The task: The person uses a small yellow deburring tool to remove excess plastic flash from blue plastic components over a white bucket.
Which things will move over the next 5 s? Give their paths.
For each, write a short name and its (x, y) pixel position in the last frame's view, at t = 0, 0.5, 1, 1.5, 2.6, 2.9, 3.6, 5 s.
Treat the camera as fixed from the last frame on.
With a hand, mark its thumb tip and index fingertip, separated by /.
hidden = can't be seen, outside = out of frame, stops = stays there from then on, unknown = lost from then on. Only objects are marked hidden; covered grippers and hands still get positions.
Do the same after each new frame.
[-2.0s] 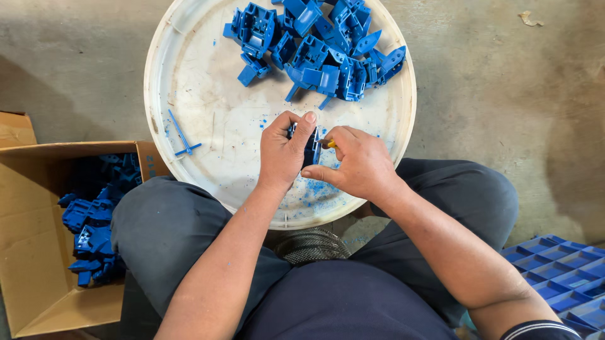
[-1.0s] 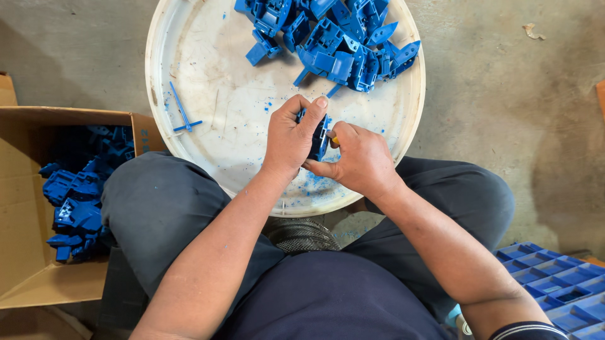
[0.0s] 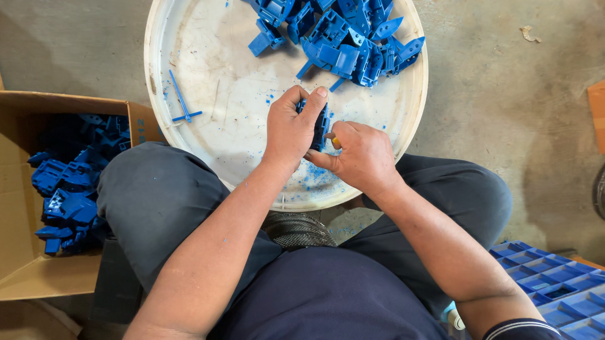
blue plastic component: (317, 126) (316, 125) (315, 126) (317, 116) (313, 130) (313, 135) (312, 127) (312, 113)
yellow deburring knife: (337, 143) (336, 142) (337, 147) (343, 135) (337, 135) (363, 135) (336, 130) (346, 138)
left hand: (323, 92)/(312, 116) (321, 91)/(311, 116) (317, 91)/(308, 117) (295, 84)/(302, 102) (324, 96)/(313, 109) (330, 108)/(315, 119) (319, 94)/(308, 104) (307, 84)/(304, 96)
right hand: (306, 158)/(337, 145) (305, 159)/(338, 143) (306, 158)/(342, 151) (318, 135)/(340, 146) (331, 134)/(337, 136) (329, 139)/(337, 136) (341, 130)/(339, 133) (327, 151)/(332, 111)

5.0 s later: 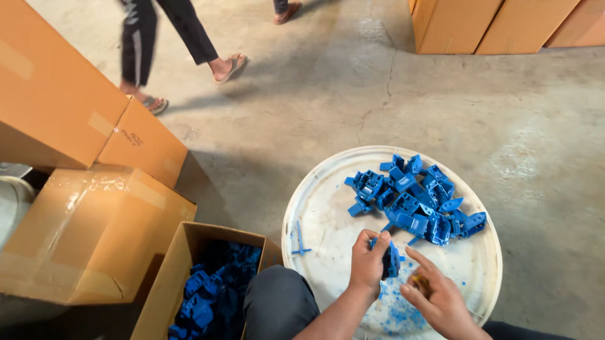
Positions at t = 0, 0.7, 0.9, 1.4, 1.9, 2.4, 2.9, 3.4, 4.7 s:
blue plastic component: (389, 259) (371, 245) (376, 248) (378, 251) (379, 252) stops
yellow deburring knife: (420, 284) (403, 277) (406, 265) (401, 264) (401, 264) (401, 264) (397, 273) (403, 264) (399, 277)
left hand: (385, 236)/(382, 245) (365, 220)/(363, 230) (371, 222)/(366, 233) (375, 224)/(371, 235) (375, 225)/(372, 236) (376, 225)/(372, 237) (382, 227)/(374, 238) (383, 231)/(379, 235) (371, 224)/(377, 237)
right hand: (403, 294)/(406, 258) (386, 289)/(388, 257) (385, 276)/(396, 258) (377, 274)/(395, 258) (378, 274)/(395, 258) (379, 273)/(396, 258) (376, 276)/(397, 279) (388, 268)/(391, 271) (380, 278)/(405, 290)

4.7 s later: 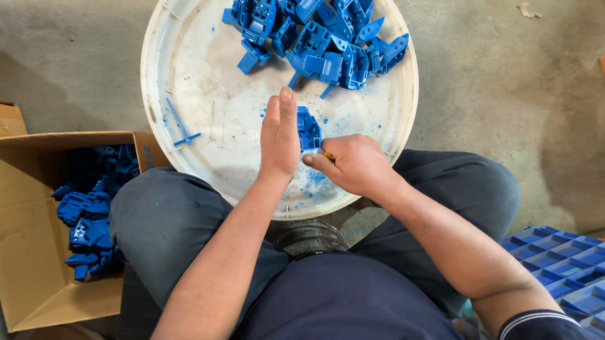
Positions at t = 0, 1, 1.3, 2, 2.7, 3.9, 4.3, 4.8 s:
blue plastic component: (306, 129) (315, 138) (310, 142) (309, 143) (310, 145) (308, 136) (312, 132) (314, 137)
yellow deburring knife: (328, 154) (338, 134) (335, 135) (334, 134) (333, 137) (333, 144) (344, 127) (339, 132)
left hand: (284, 94)/(297, 112) (308, 109)/(306, 101) (307, 110)/(302, 106) (308, 112)/(299, 112) (308, 113)/(297, 113) (301, 106)/(293, 111) (297, 101)/(307, 118) (300, 102)/(310, 120)
right hand: (306, 160)/(336, 165) (318, 142)/(328, 142) (307, 170)/(326, 133) (307, 175)/(330, 135) (306, 176)/(333, 139) (312, 155)/(329, 150) (317, 148)/(334, 124) (309, 154)/(336, 135)

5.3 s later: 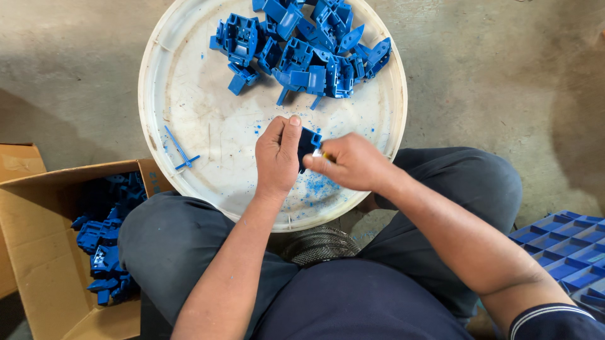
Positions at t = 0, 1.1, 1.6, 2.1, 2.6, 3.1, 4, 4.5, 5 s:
blue plastic component: (307, 146) (309, 141) (302, 142) (301, 136) (300, 134) (302, 147) stops
yellow deburring knife: (325, 155) (327, 146) (328, 142) (329, 144) (328, 150) (331, 138) (324, 145) stops
left hand: (293, 121)/(294, 144) (295, 118)/(299, 139) (293, 117)/(293, 137) (306, 137)/(298, 130) (304, 131)/(297, 127) (294, 119)/(300, 138) (301, 121)/(302, 142) stops
right hand: (308, 164)/(327, 168) (306, 163)/(331, 149) (305, 160)/(328, 147) (303, 160)/(332, 154) (305, 155)/(336, 160) (304, 170)/(326, 140) (300, 189)/(326, 146) (299, 185)/(326, 151) (298, 183)/(325, 149)

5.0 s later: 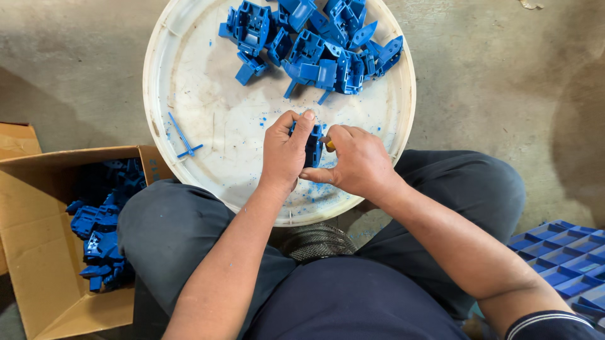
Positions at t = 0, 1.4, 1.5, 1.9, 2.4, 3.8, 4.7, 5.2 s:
blue plastic component: (311, 144) (307, 141) (307, 140) (306, 142) (306, 143) (307, 130) stops
yellow deburring knife: (330, 144) (328, 159) (327, 161) (333, 145) (330, 151) (334, 147) (333, 137) (332, 139)
left hand: (309, 114)/(308, 136) (300, 111)/(302, 132) (298, 111)/(301, 132) (298, 110)/(297, 133) (302, 111)/(299, 134) (283, 112)/(293, 116) (296, 106)/(296, 121) (298, 106)/(296, 124)
right hand: (303, 178)/(332, 145) (303, 173)/(333, 162) (305, 172)/(336, 170) (307, 180)/(328, 145) (303, 176)/(330, 152) (311, 149)/(334, 153) (309, 160)/(329, 138) (310, 157)/(331, 144)

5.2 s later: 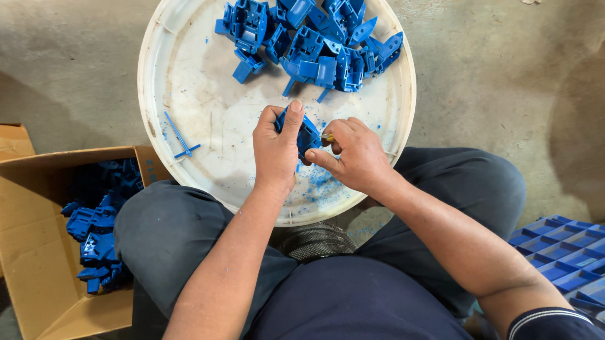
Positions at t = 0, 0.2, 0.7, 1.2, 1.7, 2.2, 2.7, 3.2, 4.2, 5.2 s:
blue plastic component: (302, 133) (303, 134) (303, 135) (304, 135) (304, 137) (307, 143) (307, 144) (310, 144) (332, 88) (233, 119)
yellow deburring knife: (330, 138) (330, 138) (330, 139) (328, 139) (329, 139) (352, 138) (331, 148) (330, 156) (352, 121) (285, 157)
left hand: (295, 105)/(294, 123) (295, 106)/(294, 123) (296, 105)/(294, 123) (299, 103)/(295, 124) (301, 105)/(296, 127) (315, 115)/(303, 134) (313, 114)/(308, 126) (312, 113)/(309, 126) (293, 77)/(308, 80) (220, 96)/(218, 102)
right hand: (308, 156)/(329, 143) (306, 158)/(329, 143) (307, 157)/(329, 142) (307, 159)/(328, 140) (305, 164)/(329, 141) (309, 174)/(333, 152) (303, 174)/(331, 150) (304, 175)/(334, 158) (337, 99)/(335, 103) (280, 154)/(263, 150)

